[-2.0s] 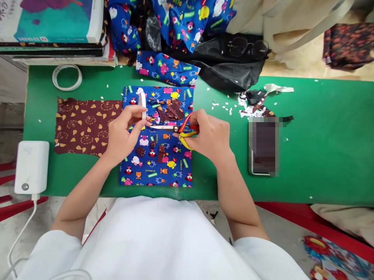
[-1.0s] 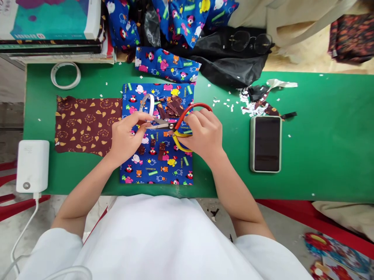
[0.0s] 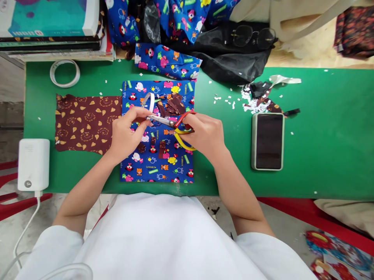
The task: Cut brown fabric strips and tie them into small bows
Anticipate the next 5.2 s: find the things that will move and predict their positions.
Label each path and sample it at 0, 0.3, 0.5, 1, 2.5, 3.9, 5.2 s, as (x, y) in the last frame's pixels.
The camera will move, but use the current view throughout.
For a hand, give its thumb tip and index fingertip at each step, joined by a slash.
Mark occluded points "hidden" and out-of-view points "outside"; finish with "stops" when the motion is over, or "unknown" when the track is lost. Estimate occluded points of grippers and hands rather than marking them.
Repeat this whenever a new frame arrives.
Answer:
thin roll of white tape: (148, 104) (148, 104) (149, 105) (136, 100) (127, 106) stops
small brown fabric strip: hidden hidden hidden hidden (151, 117) (164, 130) (164, 134)
left hand: (149, 122)/(151, 116) (150, 121)/(150, 116) (149, 119)/(150, 117) (136, 111)/(139, 112) (150, 115)/(141, 110) (163, 132)/(163, 130) (161, 131)/(163, 130)
right hand: (173, 127)/(185, 129) (174, 127)/(185, 129) (176, 127)/(185, 130) (181, 126)/(188, 129) (169, 143)/(160, 124) (163, 131)/(166, 131) (163, 133)/(164, 134)

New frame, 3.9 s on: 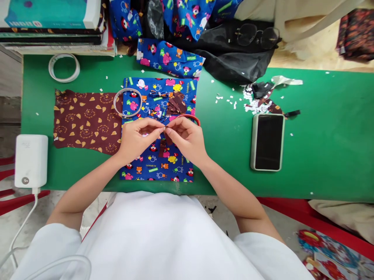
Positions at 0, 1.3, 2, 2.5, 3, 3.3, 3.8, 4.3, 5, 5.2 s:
small brown fabric strip: (165, 128) (165, 133) (165, 136) (164, 138) (165, 139) (165, 140) stops
left hand: (164, 130)/(164, 128) (162, 130)/(164, 129) (161, 134)/(162, 138) stops
right hand: (164, 129)/(167, 130) (164, 131)/(165, 132) (168, 133)/(167, 139) (168, 134)/(171, 144) (166, 135)/(171, 145) (169, 134)/(169, 141) (167, 135)/(168, 141) (169, 135)/(170, 141) (168, 136)/(167, 143) (167, 137)/(166, 143)

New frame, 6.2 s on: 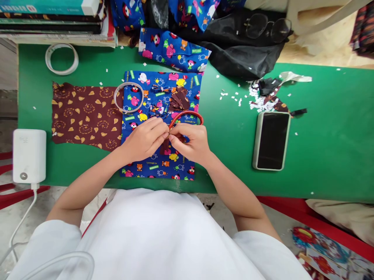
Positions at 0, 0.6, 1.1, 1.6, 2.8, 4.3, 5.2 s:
small brown fabric strip: (167, 140) (167, 140) (167, 141) (175, 140) (165, 132) (171, 138) (168, 129)
left hand: (166, 134)/(165, 139) (166, 133)/(164, 139) (165, 134)/(165, 142) (158, 122)/(156, 129) (161, 124)/(163, 129) (163, 139)/(166, 135) (168, 129)/(166, 128)
right hand: (170, 135)/(171, 143) (170, 135)/(170, 143) (170, 137)/(172, 144) (178, 131)/(179, 137) (170, 126)/(163, 129) (205, 103)/(202, 101) (173, 135)/(169, 135)

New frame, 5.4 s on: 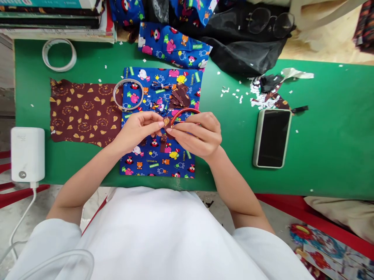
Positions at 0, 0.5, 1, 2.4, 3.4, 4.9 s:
left hand: (169, 125)/(164, 126) (171, 123)/(166, 124) (169, 125)/(164, 125) (162, 127)/(168, 125) (162, 128)/(168, 128) (157, 132)/(156, 134)
right hand: (170, 131)/(165, 132) (167, 131)/(164, 132) (167, 136)/(162, 133) (170, 125)/(168, 127) (170, 124)/(168, 127) (183, 124)/(180, 121)

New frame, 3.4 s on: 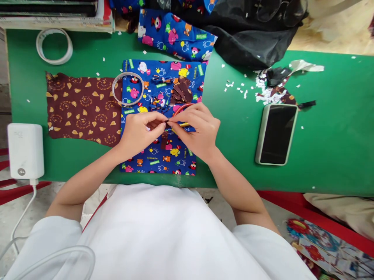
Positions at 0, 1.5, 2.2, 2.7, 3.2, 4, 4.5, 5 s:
red and yellow handled scissors: (174, 120) (171, 121) (167, 130) (171, 118) (169, 131) (182, 115) (179, 110) (177, 112)
thin roll of white tape: (127, 89) (127, 89) (128, 89) (127, 84) (136, 79) (147, 84) (149, 88) (150, 89)
left hand: (163, 125)/(169, 124) (157, 128)/(157, 130) (137, 104)/(136, 102) (139, 97)/(134, 96) (146, 95)/(139, 86) (154, 102)/(147, 86) (156, 104)/(150, 96) (151, 107)/(151, 101)
right hand: (170, 120)/(169, 123) (184, 120)/(181, 117) (186, 127)/(177, 124) (189, 121)/(182, 116) (188, 129)/(179, 125) (180, 127)/(190, 115) (178, 120)/(186, 107) (176, 121)/(185, 109)

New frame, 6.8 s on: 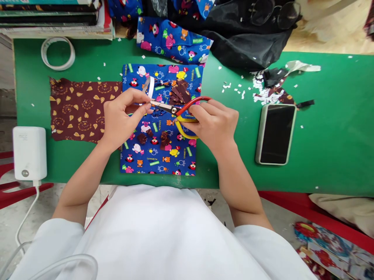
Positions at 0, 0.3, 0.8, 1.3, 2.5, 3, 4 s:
red and yellow handled scissors: (176, 112) (175, 111) (173, 119) (172, 124) stops
thin roll of white tape: (148, 89) (148, 90) (125, 91) (127, 94) stops
small brown fabric strip: hidden hidden hidden (185, 97) (166, 113) (164, 117) (168, 123)
left hand: (149, 106)/(149, 102) (148, 105)/(149, 104) (135, 99)/(138, 100) (150, 108)/(154, 111) (172, 124)/(163, 120) (170, 120)/(158, 118) (173, 126)/(160, 122)
right hand: (179, 115)/(190, 117) (181, 114)/(189, 117) (181, 125)/(184, 119) (190, 99)/(188, 97) (174, 119)/(168, 123) (166, 129)/(160, 130) (170, 120)/(169, 124)

